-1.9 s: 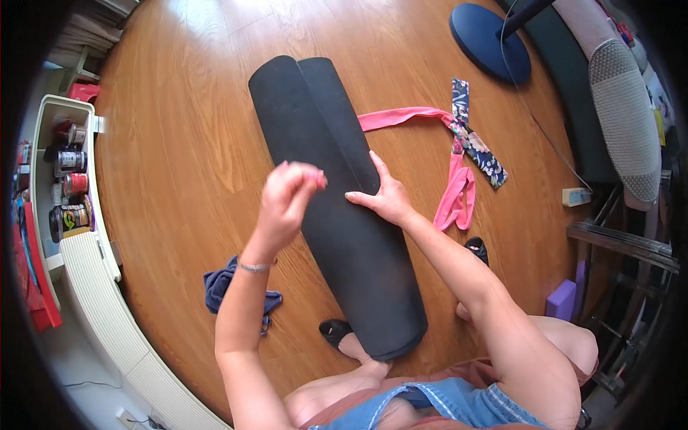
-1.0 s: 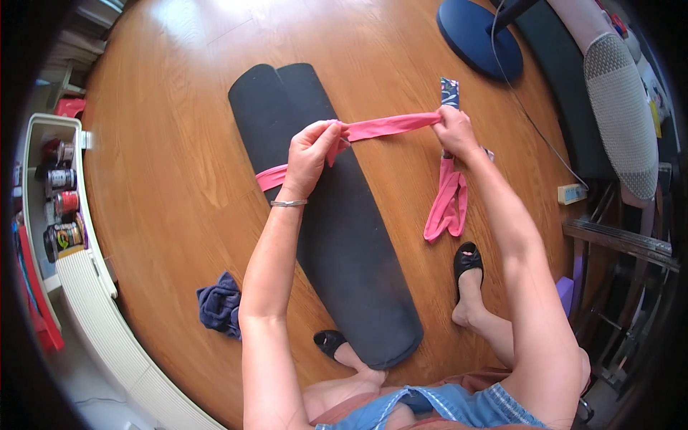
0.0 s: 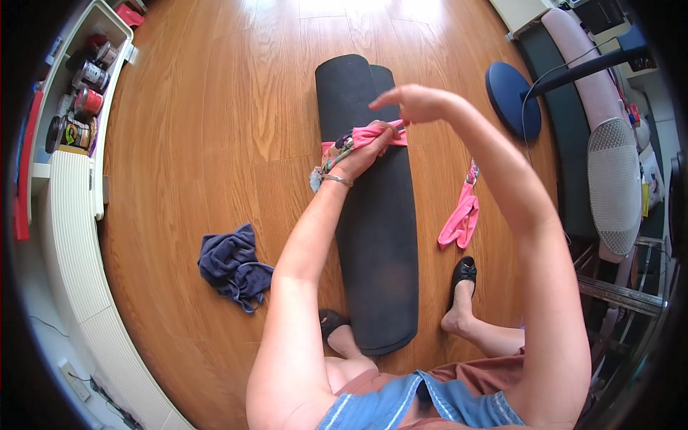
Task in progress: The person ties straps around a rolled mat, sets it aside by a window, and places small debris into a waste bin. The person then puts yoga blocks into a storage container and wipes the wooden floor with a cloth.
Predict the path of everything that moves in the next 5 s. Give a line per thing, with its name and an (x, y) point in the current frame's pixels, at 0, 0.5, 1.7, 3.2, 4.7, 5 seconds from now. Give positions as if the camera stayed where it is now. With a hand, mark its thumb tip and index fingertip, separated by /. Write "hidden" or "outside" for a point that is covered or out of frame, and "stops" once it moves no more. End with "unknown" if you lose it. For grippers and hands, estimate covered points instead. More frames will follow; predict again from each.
pink strap with floral end: (363, 137) (367, 121) (372, 120) (373, 126) (369, 125) (368, 124)
left hand: (392, 129)/(400, 135) (362, 105)/(372, 109) (322, 129)/(313, 133) (372, 109)/(366, 124) (351, 112)/(353, 109) (355, 111)/(360, 104)
right hand: (407, 113)/(374, 108) (426, 70)/(419, 67) (415, 108)/(413, 108) (400, 114)/(408, 110) (367, 128)/(360, 114) (361, 121)/(353, 118)

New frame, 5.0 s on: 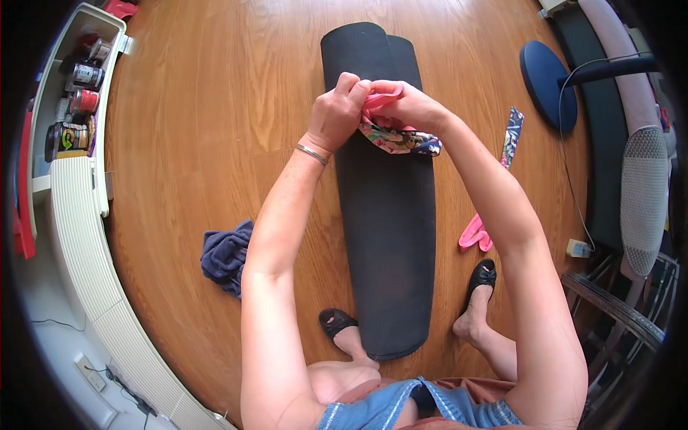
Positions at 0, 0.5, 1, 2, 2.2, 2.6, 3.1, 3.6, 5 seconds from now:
rolled black yoga mat: (385, 193) (385, 193) (385, 193) (374, 197) (365, 197) (370, 193) (380, 227) (394, 204) (418, 201)
pink strap with floral end: (378, 111) (369, 113) (382, 116) (347, 121) stops
pink strap with floral end: (504, 163) (504, 163) (504, 163) (504, 163) (533, 206) (488, 242) (467, 260) (371, 299) (587, 316)
left hand: (363, 94)/(368, 87) (355, 109)/(352, 106) (332, 160)/(326, 160) (361, 286)/(346, 256) (370, 312)/(354, 285) (372, 306)/(361, 283) (382, 319)/(386, 303) (367, 284)/(385, 278) (481, 237)/(437, 214)
right hand: (369, 107)/(361, 102) (371, 95)/(371, 97) (437, 71)/(433, 69) (503, 166)/(511, 180) (485, 158)/(492, 157) (422, 251)/(425, 249) (394, 275)/(391, 278) (392, 285)/(390, 287) (552, 230)/(548, 222)

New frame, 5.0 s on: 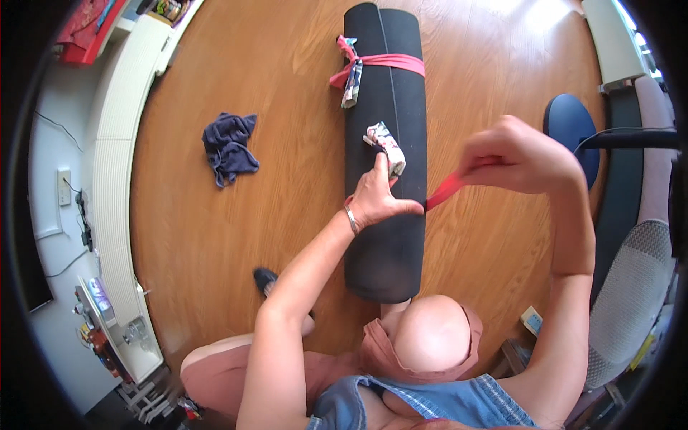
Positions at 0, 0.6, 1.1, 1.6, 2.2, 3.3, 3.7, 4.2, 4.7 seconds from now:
pink strap with floral end: (430, 200) (381, 183) (381, 198) (369, 180) (371, 202) (370, 200) (361, 205) (359, 204) (351, 209)
left hand: (421, 204)/(390, 165) (383, 157)/(398, 170) (377, 206)/(382, 198) (362, 178)/(359, 177) (315, 189)/(329, 195) (380, 200)/(378, 201) (361, 203)/(368, 200) (352, 190)/(356, 190) (355, 199)/(347, 196)
right hand: (470, 181)/(470, 174) (404, 161)/(391, 152) (394, 180)/(391, 172) (381, 177)/(386, 173) (432, 179)/(430, 186) (352, 153)/(353, 155) (375, 188)/(355, 186) (396, 234)/(400, 227) (405, 258)/(412, 249)

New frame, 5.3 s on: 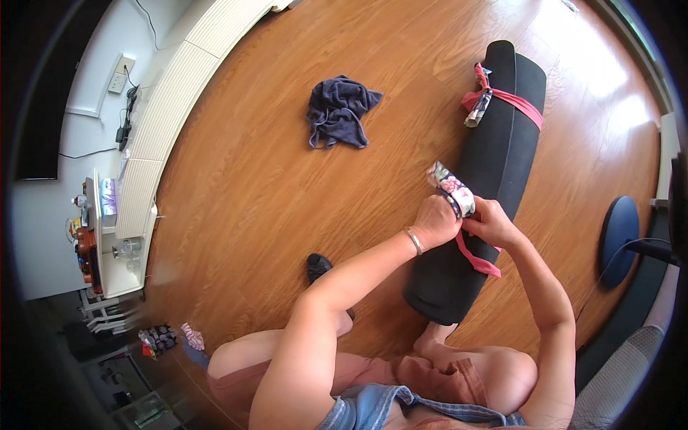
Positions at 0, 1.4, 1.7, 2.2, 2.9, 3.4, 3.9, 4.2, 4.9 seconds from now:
rolled black yoga mat: (489, 177) (489, 177) (489, 177) (489, 177) (489, 177) (487, 176) (493, 181) (475, 185) hidden
pink strap with floral end: (489, 92) (489, 92) (489, 92) (489, 92) (489, 92) (483, 95) (509, 107) (540, 130) hidden
pink strap with floral end: (462, 220) (473, 222) (476, 225) (468, 225) (468, 225) (476, 230) (489, 243) (407, 234) hidden
left hand: (461, 212)/(460, 207) (444, 237)/(445, 239) (429, 252)/(419, 252) (457, 242)/(460, 197) (436, 263)/(428, 223) (468, 236)/(467, 225) (484, 255)/(473, 246) (402, 247)/(396, 241) unknown
right hand: (463, 223)/(462, 210) (500, 207)/(500, 200) (518, 206)/(515, 199) (523, 150)/(525, 135) (511, 102)/(526, 91) (492, 106)/(496, 101) (503, 107)/(517, 114) (541, 131)/(545, 145) unknown

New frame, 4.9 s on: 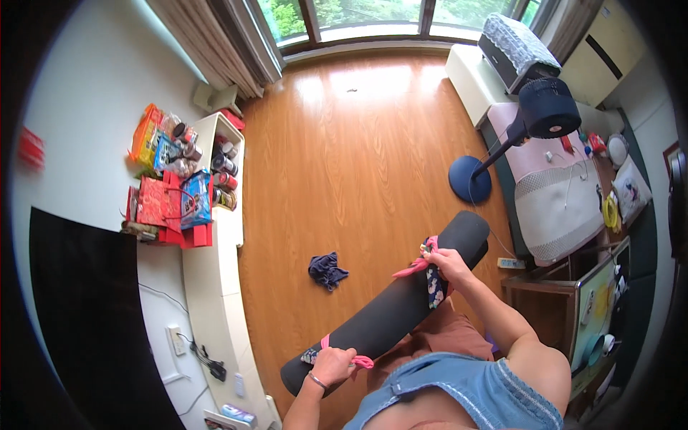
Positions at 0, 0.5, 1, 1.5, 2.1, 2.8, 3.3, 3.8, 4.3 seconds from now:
rolled black yoga mat: (387, 312) (361, 193) (344, 84) (388, 34) (420, 17) (461, 38) (475, 60) (475, 67) (478, 65)
pink strap with floral end: (427, 261) (396, 142) (382, 53) (409, 20) (441, 14) (479, 39) (490, 58) stops
pink strap with floral end: (355, 360) (324, 238) (313, 79) (361, 23) (407, 4) (455, 26) (471, 51) (474, 62) (468, 58)
left hand: (357, 363)/(351, 358) (321, 255)/(312, 250) (308, 97)/(302, 92) (355, 35)/(351, 33) (401, 13)/(397, 11) (449, 33)/(447, 31) (467, 59)/(465, 57) (469, 71)/(469, 69) (439, 53)/(439, 54)
right hand: (428, 254)/(423, 259) (398, 140)/(396, 150) (382, 50)/(380, 59) (409, 18)/(412, 25) (441, 11)/(443, 17) (477, 38)/(480, 41) (490, 55)/(492, 58) (488, 66)/(489, 69) (460, 53)/(460, 55)

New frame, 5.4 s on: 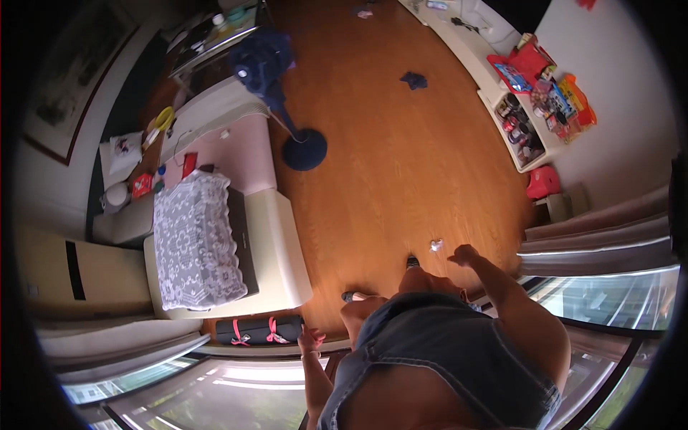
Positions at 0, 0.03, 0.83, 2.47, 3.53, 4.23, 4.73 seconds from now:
left hand: (299, 324)/(317, 332) (300, 321)/(317, 328) (310, 222)/(307, 229) (276, 223)/(272, 226) (366, 99)/(365, 105) (329, 72)/(331, 77) (315, 30)/(315, 33)
right hand: (441, 255)/(454, 256) (446, 259)/(458, 259) (465, 270)/(467, 275) (423, 252)/(421, 253) (493, 169)/(493, 166) (432, 43)/(430, 41) (419, 28)/(421, 28)

